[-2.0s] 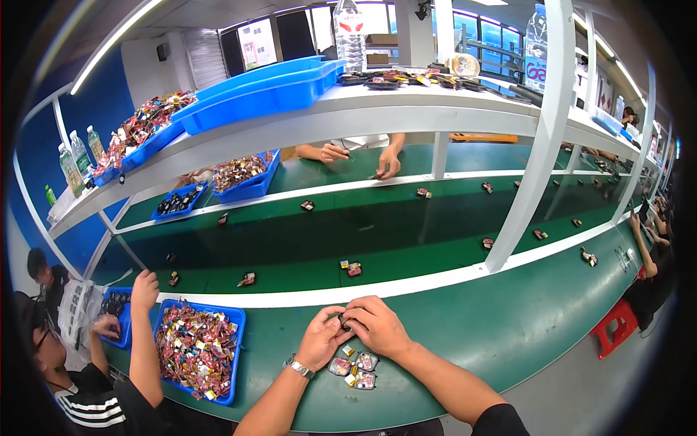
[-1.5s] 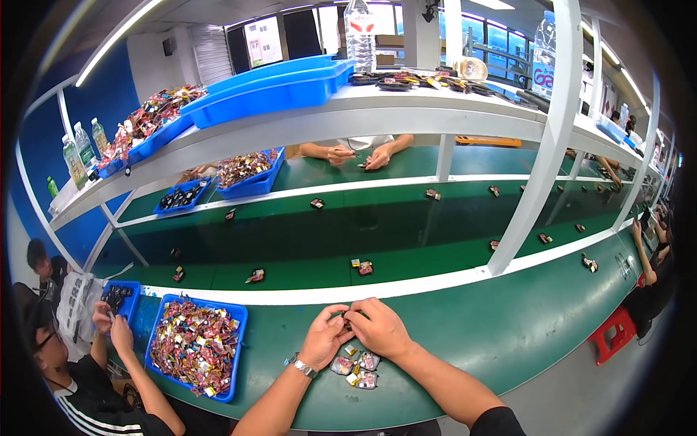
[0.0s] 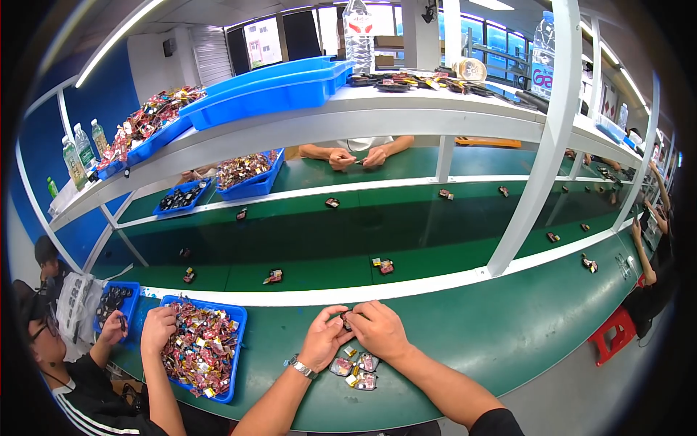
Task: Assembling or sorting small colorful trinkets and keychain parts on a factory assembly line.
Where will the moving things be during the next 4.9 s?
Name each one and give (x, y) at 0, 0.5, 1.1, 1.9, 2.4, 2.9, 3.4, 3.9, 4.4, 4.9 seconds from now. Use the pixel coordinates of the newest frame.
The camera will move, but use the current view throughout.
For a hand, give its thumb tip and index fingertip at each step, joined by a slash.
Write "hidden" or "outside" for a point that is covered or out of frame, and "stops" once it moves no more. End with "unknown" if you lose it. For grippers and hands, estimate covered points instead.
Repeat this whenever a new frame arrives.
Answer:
black casing with red circuit board and battery: (346, 320) (343, 317) (426, 260) (435, 263) stops
black casing with red circuit board and battery: hidden hidden (379, 336) (354, 323) (357, 321) (356, 321) (359, 325) (355, 324) stops
left hand: (342, 321)/(343, 310) (339, 318)/(341, 305) (338, 316)/(342, 307) (345, 321)/(353, 309) (349, 322)/(356, 311) (349, 323)/(355, 312) (352, 330)/(357, 315) (347, 324)/(355, 315) stops
right hand: (353, 322)/(351, 318) (348, 325)/(348, 313) (393, 275)/(410, 260) (361, 331)/(354, 319) (365, 328)/(364, 322) (364, 332)/(362, 326) (362, 331)/(361, 327) (358, 330)/(356, 324) stops

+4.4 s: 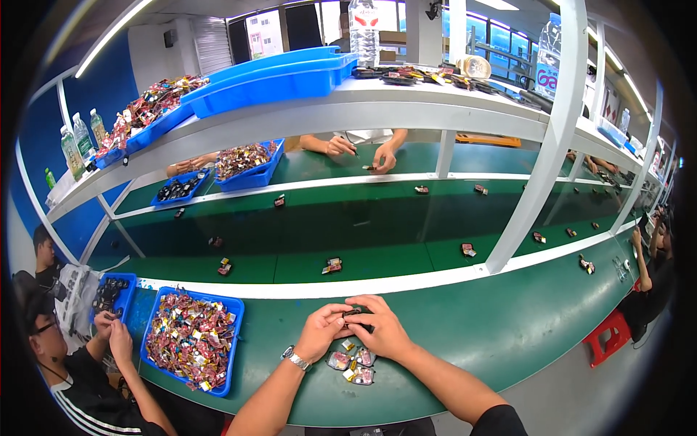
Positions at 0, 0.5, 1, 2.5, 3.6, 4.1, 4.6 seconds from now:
black casing with red circuit board and battery: (352, 317) (351, 317) (351, 316) (337, 319) (356, 316) stops
left hand: (344, 319)/(350, 309) (343, 318)/(348, 308) (344, 317)/(349, 307) (328, 316)/(330, 311) (349, 317)/(352, 303) (343, 319)/(349, 307) (344, 319)/(349, 308)

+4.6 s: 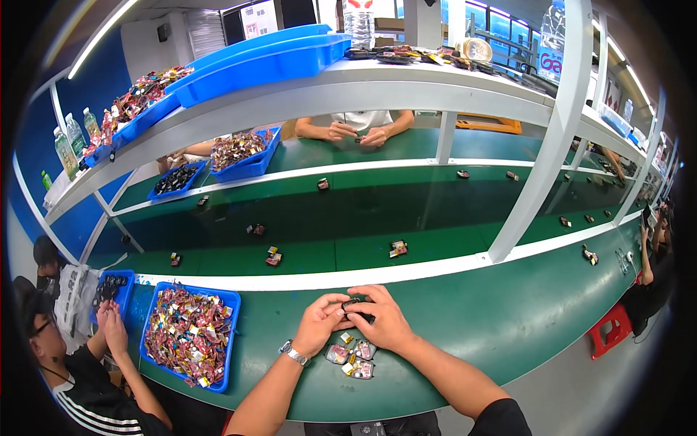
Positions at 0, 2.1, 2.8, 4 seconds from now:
black casing with red circuit board and battery: (353, 308) (348, 304) (349, 305) (441, 118)
right hand: (353, 315)/(349, 308) (354, 312)/(352, 301) (357, 307)/(355, 300) (424, 129)/(438, 112)

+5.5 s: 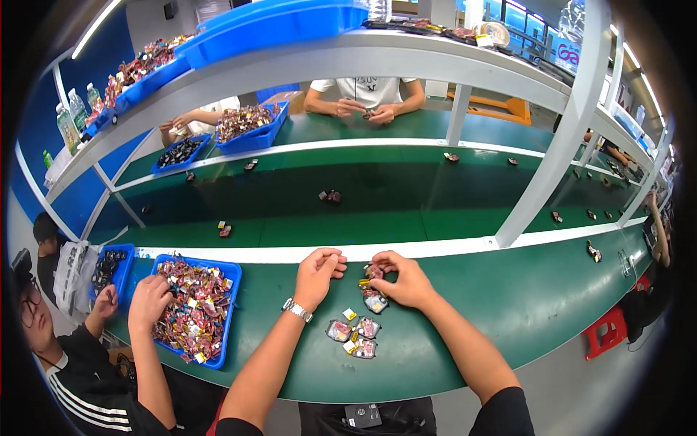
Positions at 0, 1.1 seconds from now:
black casing with red circuit board and battery: (374, 274) (350, 273)
left hand: (334, 257)/(340, 254) (342, 274)/(348, 262)
right hand: (373, 283)/(375, 261) (357, 284)/(352, 276)

